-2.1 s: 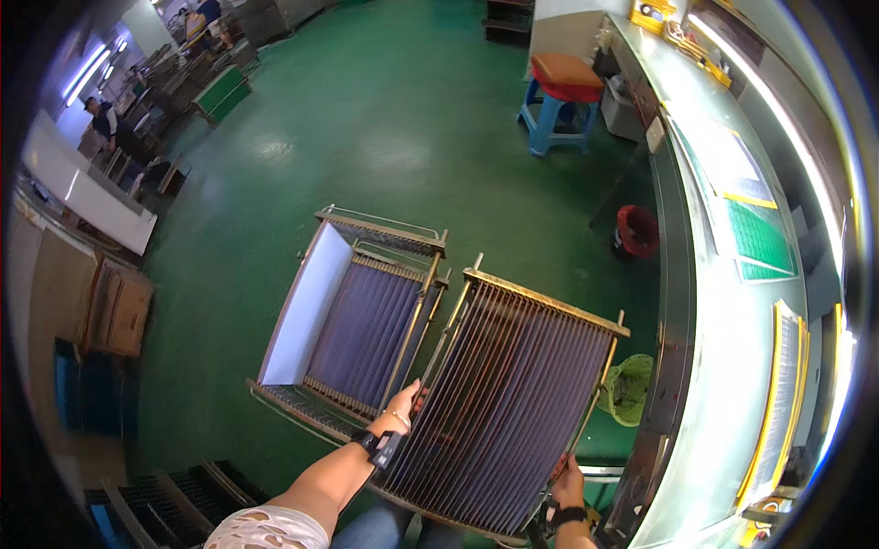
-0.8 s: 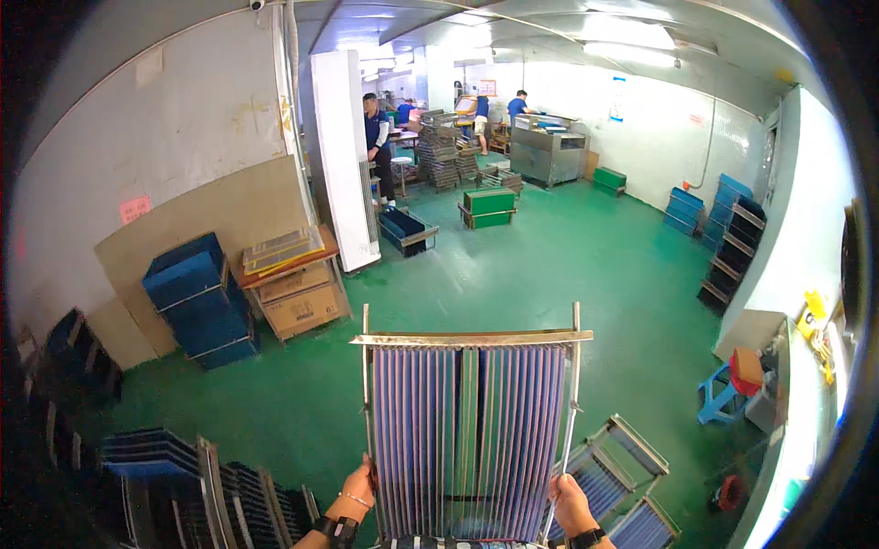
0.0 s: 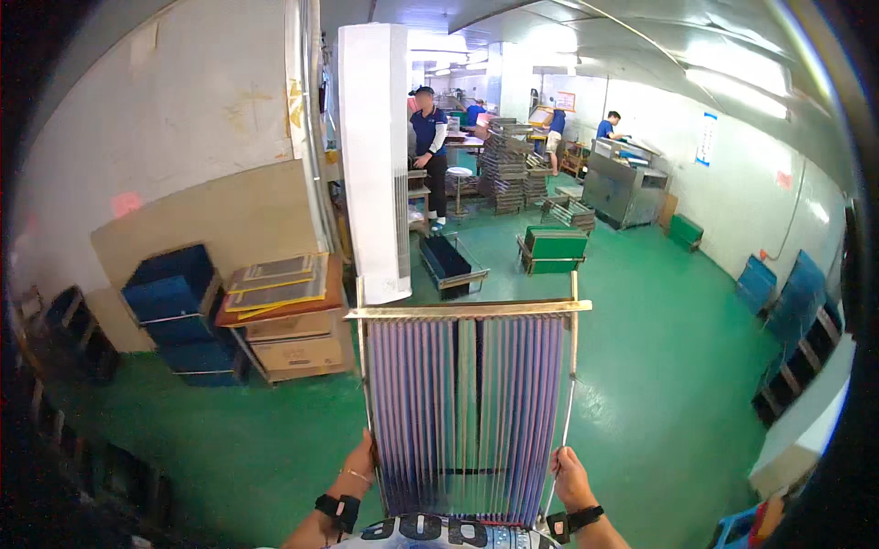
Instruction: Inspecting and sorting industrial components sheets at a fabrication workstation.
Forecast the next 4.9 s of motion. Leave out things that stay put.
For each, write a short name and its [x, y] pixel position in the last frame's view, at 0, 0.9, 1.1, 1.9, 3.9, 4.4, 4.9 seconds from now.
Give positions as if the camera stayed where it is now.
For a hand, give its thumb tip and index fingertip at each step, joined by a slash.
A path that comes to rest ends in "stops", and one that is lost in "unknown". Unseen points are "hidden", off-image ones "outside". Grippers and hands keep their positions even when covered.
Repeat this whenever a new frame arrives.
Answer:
metal rack filled with purple panels: [468, 412] [527, 262] [527, 234] [497, 188] [527, 210] [527, 210] hidden
left hand: [366, 428]/[387, 434] [468, 273]/[476, 277] [478, 238]/[484, 244] [466, 195]/[469, 198] [481, 213]/[483, 214] [513, 220]/[511, 223] [556, 243]/[556, 243]
right hand: [561, 450]/[553, 456] [580, 272]/[576, 275] [573, 246]/[570, 249] [533, 196]/[531, 198] [513, 236]/[512, 241] [488, 247]/[485, 250] [462, 257]/[459, 260]

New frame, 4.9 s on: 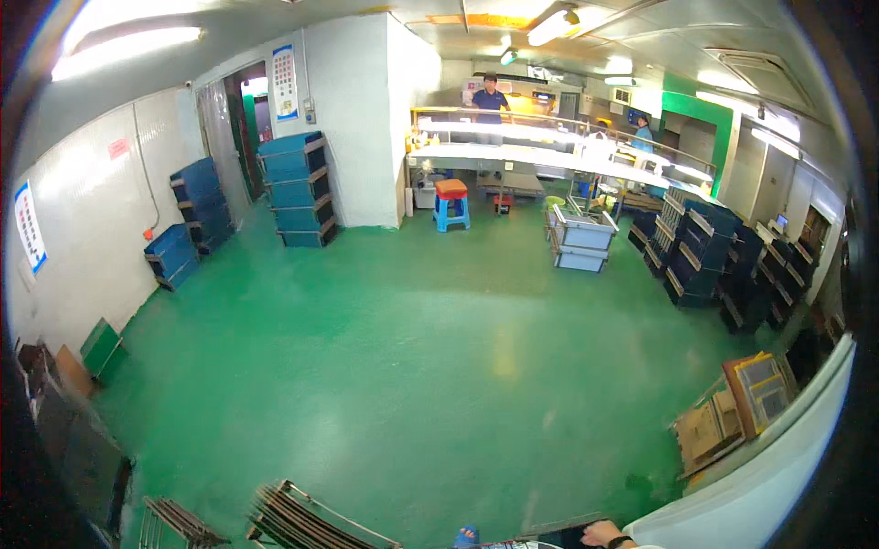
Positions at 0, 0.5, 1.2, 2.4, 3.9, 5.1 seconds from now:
pale blue coated panel: hidden hidden hidden hidden [575, 251] [598, 191]
left hand: [319, 533]/[313, 534] [366, 382]/[360, 389] [532, 319]/[528, 326] [590, 280]/[587, 285] [648, 254]/[649, 259] [594, 197]/[594, 200]
right hand: [582, 535]/[586, 533] [618, 385]/[616, 389] [648, 301]/[648, 304] [617, 228]/[618, 228] [597, 245]/[597, 246] [617, 177]/[618, 178]

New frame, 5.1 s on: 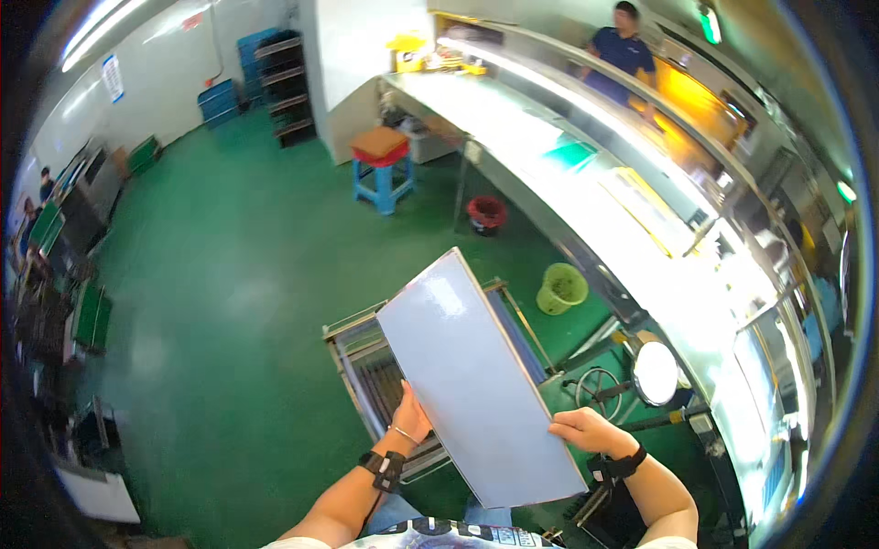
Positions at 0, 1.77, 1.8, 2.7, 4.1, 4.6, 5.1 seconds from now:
pale blue coated panel: [477, 382] [672, 350] [669, 351] [671, 360] stops
pale blue coated panel: hidden hidden hidden [680, 164] [611, 241] [602, 246] [573, 247]
clear film with black dot pattern: hidden hidden hidden [678, 165] [606, 245] [621, 230] [686, 216]
left hand: [404, 380]/[436, 384] [659, 352]/[658, 365] [659, 358]/[659, 371] [627, 320]/[629, 302] [591, 260]/[608, 264] [578, 255]/[589, 260] [553, 257]/[539, 256]
right hand: [554, 430]/[561, 431] [707, 347]/[703, 348] [705, 350]/[702, 352] [692, 195]/[682, 200] [628, 315]/[627, 295] [637, 274]/[633, 274] [731, 263]/[731, 251]

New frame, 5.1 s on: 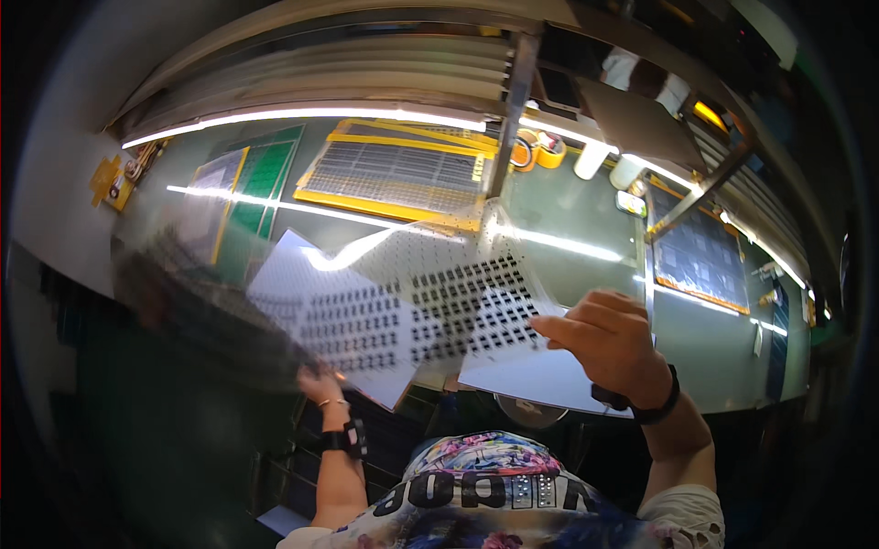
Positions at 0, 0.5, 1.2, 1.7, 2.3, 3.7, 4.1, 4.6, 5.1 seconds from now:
pale blue coated panel: [536, 360] [536, 360] [536, 360] [536, 360] [536, 360] [536, 360] [536, 360] [536, 360] [567, 370]
pale blue coated panel: [336, 313] [364, 314] stops
clear film with black dot pattern: [378, 305] [510, 364] [568, 365] [566, 364] [562, 362] [571, 364] [571, 364] [571, 364] [575, 373]
left hand: [316, 358]/[309, 358] [408, 321]/[403, 318] [468, 308]/[466, 310] [468, 308]/[464, 310] [472, 305]/[466, 307] [488, 309]/[483, 289] unknown
right hand: [554, 347]/[543, 326] [588, 420]/[587, 416] [629, 424]/[633, 427] [629, 424]/[633, 427] [627, 424]/[633, 427] [648, 363]/[655, 344] [646, 405]/[652, 383] [644, 418]/[645, 396] [665, 420]/[662, 408]

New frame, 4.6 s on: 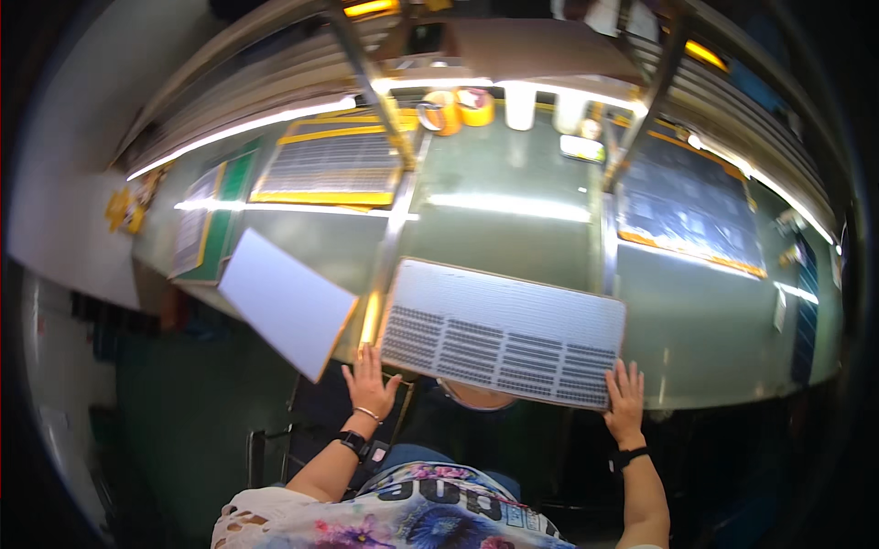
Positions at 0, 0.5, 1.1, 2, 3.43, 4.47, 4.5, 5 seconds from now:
pale blue coated panel: [501, 334] [502, 344] [536, 318] [521, 334] stops
clear film with grey grid pattern: hidden hidden hidden [289, 300] [484, 311] [524, 339] stops
left hand: [400, 377]/[372, 349] [373, 347]/[385, 362] [317, 348]/[326, 351] [272, 357]/[302, 329] [380, 295]/[384, 296] [411, 290]/[412, 288] [411, 290]/[412, 288] [422, 274]/[416, 278]
right hand: [612, 400]/[610, 374] [627, 406]/[621, 391] [651, 317]/[646, 325] [325, 391]/[313, 385] [584, 376]/[585, 370] [611, 417]/[613, 423] [611, 417]/[613, 423] [618, 415]/[621, 419]

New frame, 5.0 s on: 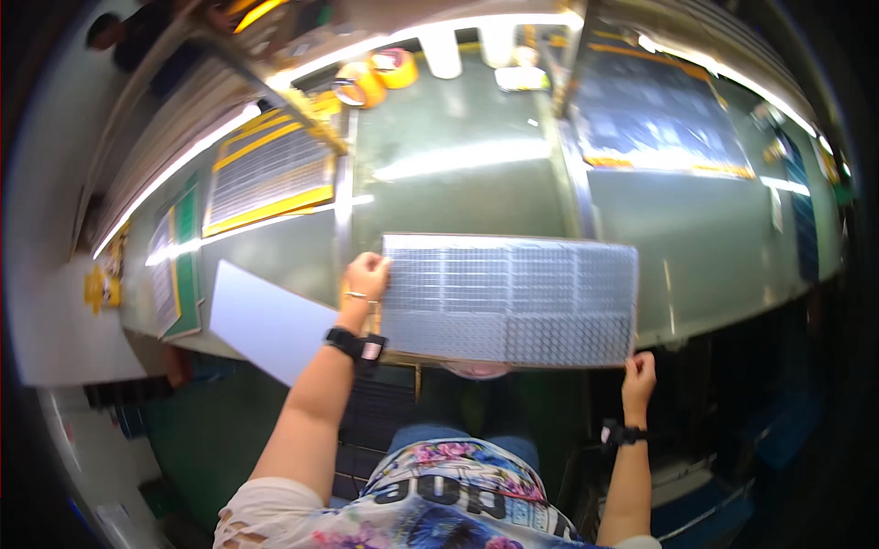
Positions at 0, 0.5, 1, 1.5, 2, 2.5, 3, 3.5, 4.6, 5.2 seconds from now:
pale blue coated panel: [508, 301] [508, 301] [508, 301] [508, 301] [508, 301] [514, 293] [529, 322] outside hidden hidden
pale blue coated panel: [272, 324] [272, 324] [272, 324] [272, 324] [272, 324] [272, 324] [272, 324] [272, 324] [290, 411] [331, 351]
clear film with grey grid pattern: [508, 301] [511, 296] [507, 300] [507, 300] [507, 300] [514, 293] [529, 321] outside hidden hidden
left hand: [389, 260]/[385, 266] [403, 254]/[390, 234] [399, 257]/[384, 235] [404, 262]/[385, 236] [403, 258]/[381, 234] [415, 355]/[382, 330] [393, 336]/[408, 339] [228, 333]/[219, 325] [369, 455]/[378, 451] [507, 485]/[506, 484]
right hand: [632, 359]/[636, 363] [636, 360]/[639, 366] [632, 323]/[633, 295] [628, 272]/[636, 246] [633, 344]/[641, 317] [633, 347]/[624, 350] [647, 398]/[637, 388] [546, 200]/[539, 174] [337, 401]/[345, 394] [374, 358]/[381, 350]

